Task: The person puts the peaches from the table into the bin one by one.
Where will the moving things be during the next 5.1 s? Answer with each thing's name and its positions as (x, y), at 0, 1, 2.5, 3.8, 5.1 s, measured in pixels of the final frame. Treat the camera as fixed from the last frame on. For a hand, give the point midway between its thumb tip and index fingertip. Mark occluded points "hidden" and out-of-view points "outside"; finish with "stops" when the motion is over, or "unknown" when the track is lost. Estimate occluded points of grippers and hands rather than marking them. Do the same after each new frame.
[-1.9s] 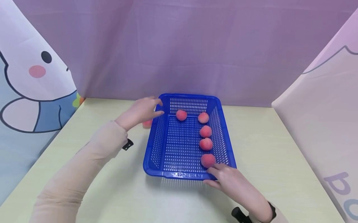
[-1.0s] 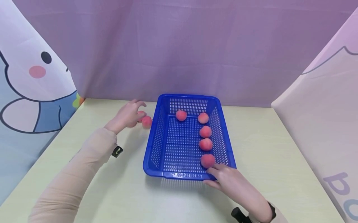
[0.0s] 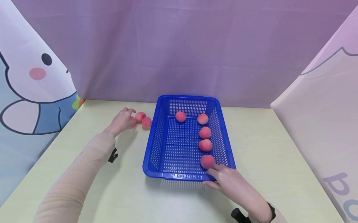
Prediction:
pink peach: (132, 123) (131, 122) (130, 122) (135, 116) hidden

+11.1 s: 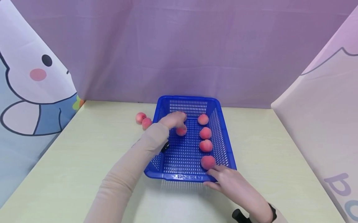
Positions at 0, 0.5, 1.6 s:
left hand: (184, 125) (185, 122) (176, 113)

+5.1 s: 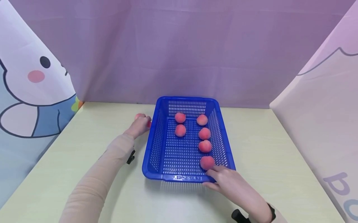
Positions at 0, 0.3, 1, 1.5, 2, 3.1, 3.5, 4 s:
pink peach: (147, 124) (147, 124) (147, 123) (146, 121) (143, 116) (151, 112) (158, 112) (167, 116)
left hand: (149, 124) (148, 125) (147, 122) (146, 120) (143, 115) (151, 111) (158, 110) (167, 115)

